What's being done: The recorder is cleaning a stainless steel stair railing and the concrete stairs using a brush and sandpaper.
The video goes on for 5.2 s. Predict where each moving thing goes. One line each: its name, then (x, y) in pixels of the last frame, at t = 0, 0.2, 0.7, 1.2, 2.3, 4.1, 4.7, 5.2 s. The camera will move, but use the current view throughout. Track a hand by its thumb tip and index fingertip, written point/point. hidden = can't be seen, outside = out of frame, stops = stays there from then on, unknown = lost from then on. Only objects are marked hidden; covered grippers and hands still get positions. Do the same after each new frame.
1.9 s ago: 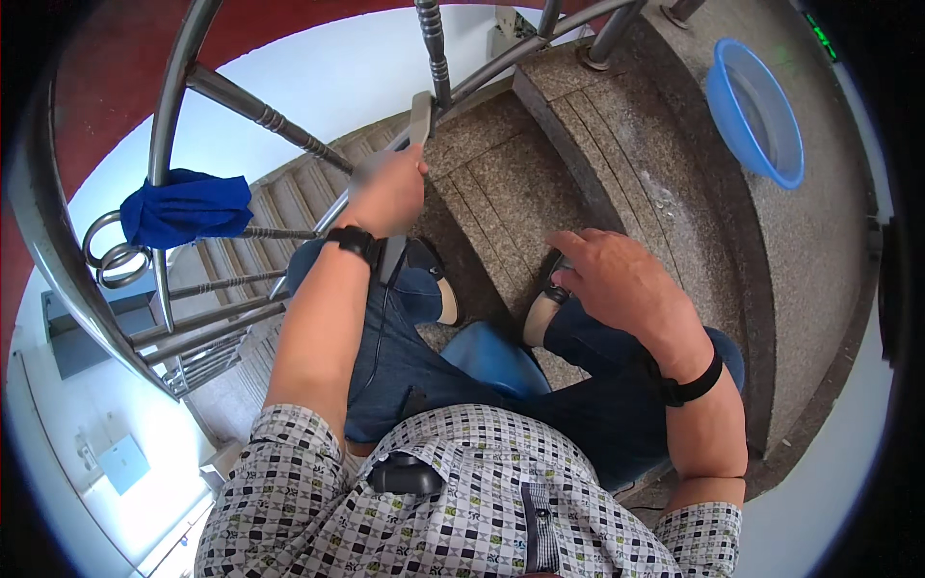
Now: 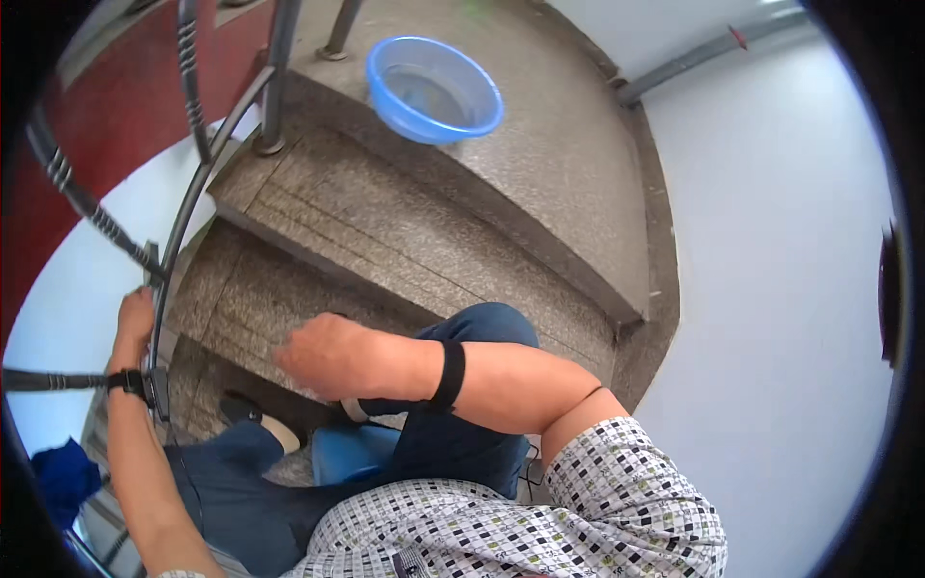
beige handled scrub brush: (150, 272) (151, 292) (134, 267) (133, 291) (138, 294) (157, 240) (162, 198) (138, 219)
left hand: (145, 288)/(147, 299) (145, 307)/(144, 306) (133, 284)/(135, 291) (132, 307)/(132, 304) (155, 309)/(154, 311) (183, 262)/(167, 244) (160, 228)/(155, 212) (153, 241)/(145, 220)
right hand: (315, 381)/(307, 364) (303, 375)/(305, 367) (282, 369)/(280, 361) (277, 383)/(271, 370) (297, 361)/(296, 353) (318, 358)/(313, 340) (299, 368)/(295, 362) (288, 376)/(281, 366)

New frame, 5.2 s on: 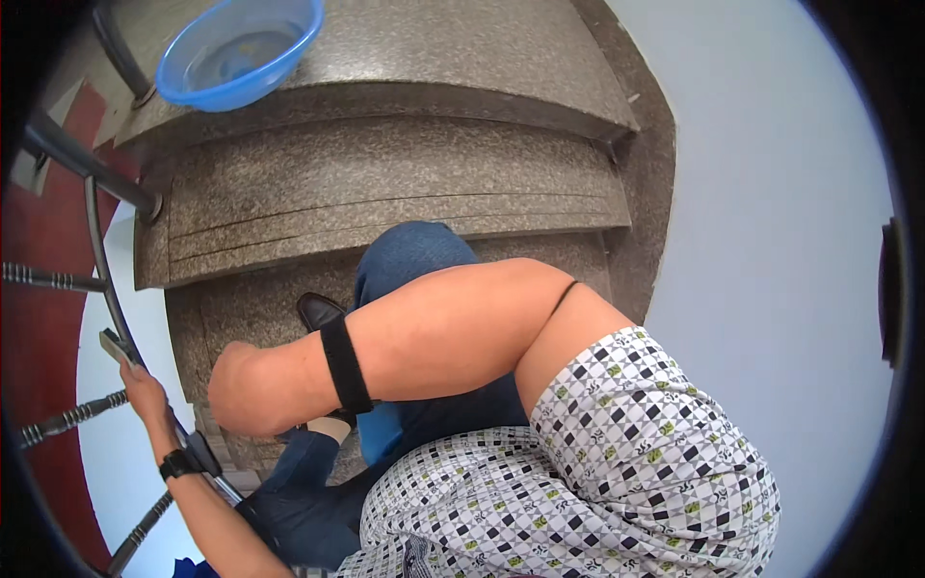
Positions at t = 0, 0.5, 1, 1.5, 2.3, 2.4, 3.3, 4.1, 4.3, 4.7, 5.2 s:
beige handled scrub brush: (118, 351) (140, 352) (115, 311) (103, 299) (108, 283) (119, 303) (152, 360) (113, 294) (119, 288) (109, 295) (125, 301)
left hand: (139, 355)/(125, 345) (153, 369)/(139, 360) (133, 328)/(119, 318) (125, 312)/(116, 301) (125, 297)/(120, 287) (142, 314)/(132, 308) (179, 364)/(161, 364) (139, 305)/(123, 294) (146, 309)/(130, 299) (126, 305)/(119, 296) (152, 315)/(133, 307)
right hand: (267, 411)/(261, 403) (273, 409)/(265, 403) (274, 402)/(266, 396) (267, 397)/(266, 388) (264, 387)/(261, 377) (271, 391)/(269, 381) (276, 391)/(263, 373) (274, 383)/(264, 374) (280, 394)/(279, 386) (261, 402)/(254, 389) (277, 403)/(266, 397)

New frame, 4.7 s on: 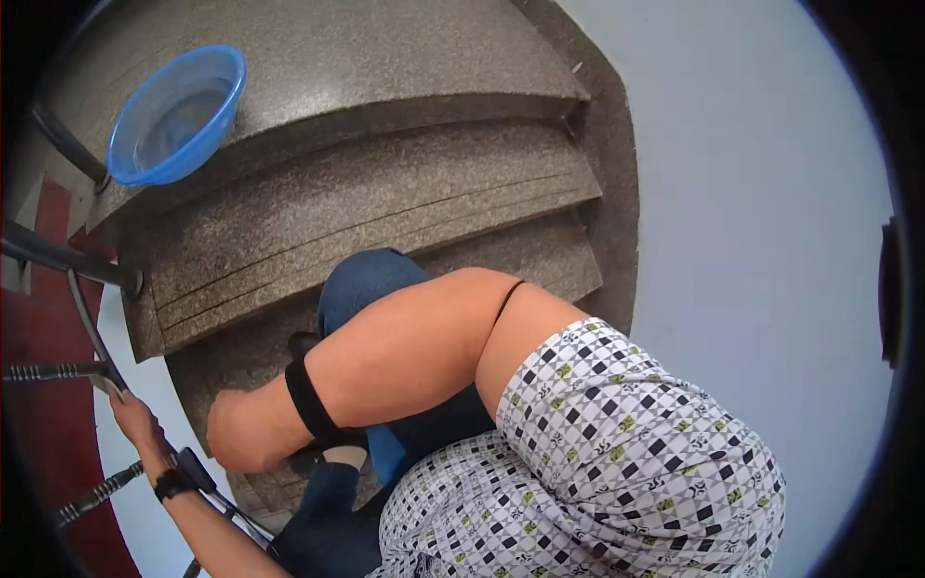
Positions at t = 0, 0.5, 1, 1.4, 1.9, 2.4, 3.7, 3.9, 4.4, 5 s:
beige handled scrub brush: (107, 386) (123, 388) (117, 393) (110, 382) (133, 399) (121, 376) (103, 375) (108, 378) (96, 348) (91, 344)
left hand: (125, 392)/(116, 384) (150, 396)/(131, 392) (140, 395)/(124, 395) (129, 380)/(116, 378) (162, 427)/(137, 413) (134, 430)/(122, 394) (123, 426)/(107, 395) (132, 427)/(111, 397) (118, 347)/(108, 350) (112, 344)/(104, 347)
right hand: (262, 457)/(254, 447) (274, 456)/(264, 453) (272, 449)/(268, 445) (269, 441)/(266, 436) (269, 446)/(262, 441) (274, 440)/(268, 436) (259, 428)/(259, 424) (258, 426)/(255, 422) (261, 430)/(251, 425) (272, 429)/(257, 415)

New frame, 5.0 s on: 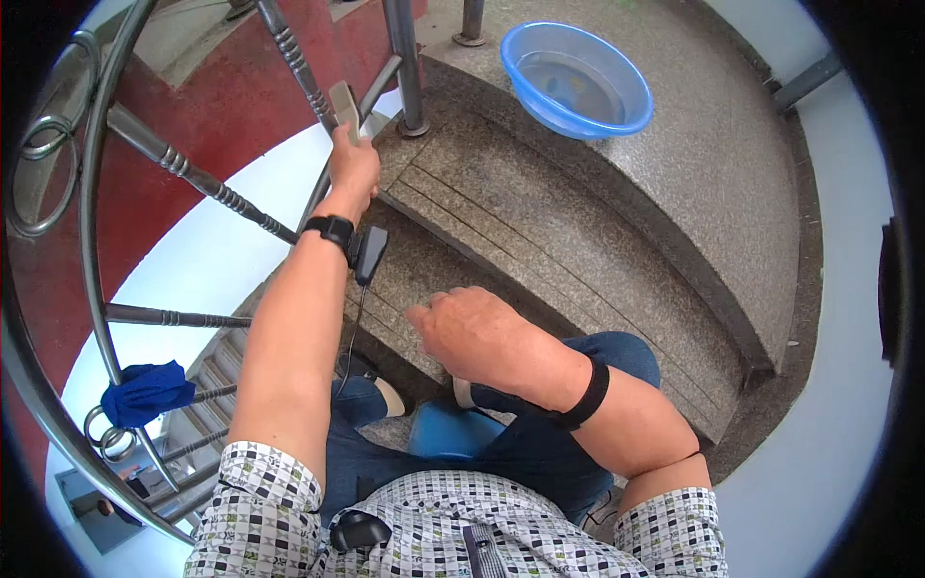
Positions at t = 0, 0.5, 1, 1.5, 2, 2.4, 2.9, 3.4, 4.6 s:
beige handled scrub brush: (347, 116) (358, 113) (355, 124) (354, 159) (314, 160) (318, 194) (301, 205) (321, 232) (110, 143)
left hand: (366, 139)/(351, 130) (378, 144)/(360, 130) (375, 164)/(353, 137) (368, 200)/(352, 174) (323, 181)/(316, 173) (335, 223)/(324, 204) (312, 234)/(306, 223) (327, 259)/(326, 248) (106, 220)/(93, 178)
right hand: (432, 346)/(433, 325) (427, 344)/(432, 329) (425, 350)/(429, 327) (429, 347)/(430, 324) (422, 341)/(423, 327) (424, 339)/(427, 322) (427, 329)/(426, 323) (424, 335)/(430, 315) (426, 325)/(434, 310)

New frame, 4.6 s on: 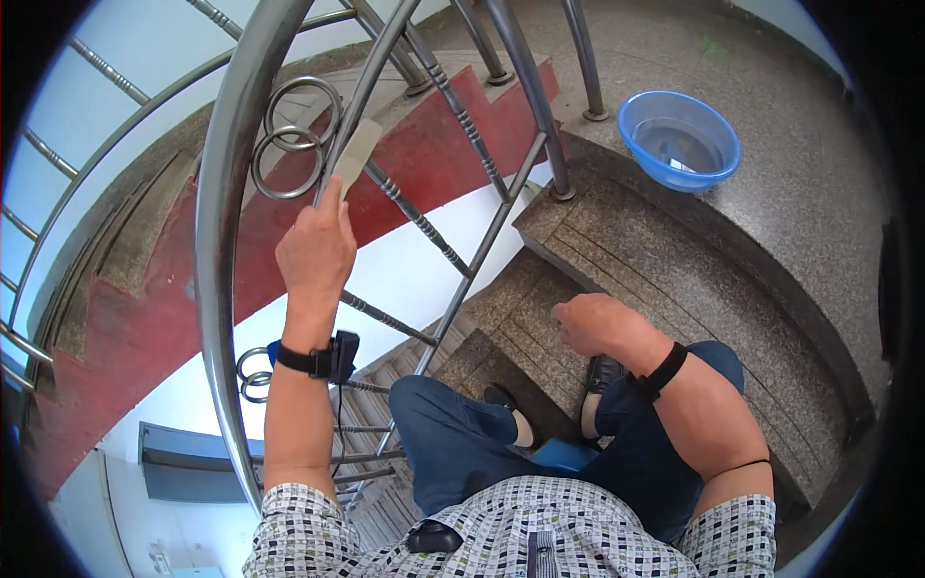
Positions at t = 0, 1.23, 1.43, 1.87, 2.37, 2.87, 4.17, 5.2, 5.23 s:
beige handled scrub brush: (351, 162) (445, 142) (491, 194) (438, 169) (368, 154) (379, 145) (390, 122) (363, 158) (360, 159)
left hand: (342, 208)/(334, 180) (409, 194)/(416, 164) (459, 259)/(457, 221) (312, 159)/(291, 135) (231, 99)/(227, 118) (234, 98)/(223, 117) (234, 93)/(222, 113) (236, 98)/(232, 121) (235, 99)/(231, 122)
right hand: (565, 336)/(573, 327) (530, 318)/(535, 315) (470, 253)/(453, 282) (435, 174)/(423, 194) (361, 154)/(354, 169) (378, 140)/(375, 152) (384, 112)/(379, 125) (360, 150)/(354, 164) (358, 152)/(352, 165)

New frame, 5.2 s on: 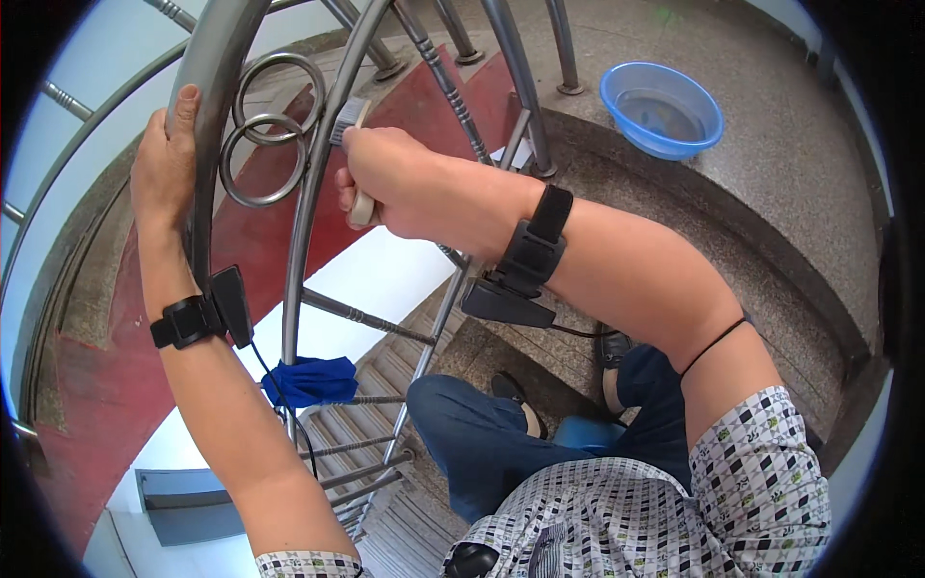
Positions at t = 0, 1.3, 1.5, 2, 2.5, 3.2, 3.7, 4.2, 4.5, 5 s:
beige handled scrub brush: (353, 146) (403, 52) (412, 48) (419, 34) (426, 10) (494, 21) (440, 19) (414, 2) (402, 28) (417, 0)
right hand: (349, 137)/(344, 153) (398, 39)/(394, 54) (407, 32)/(407, 51) (412, 17)/(403, 39) outside/(411, 26) (498, 42)/(526, 56) (478, 15)/(477, 2) outside outside outside

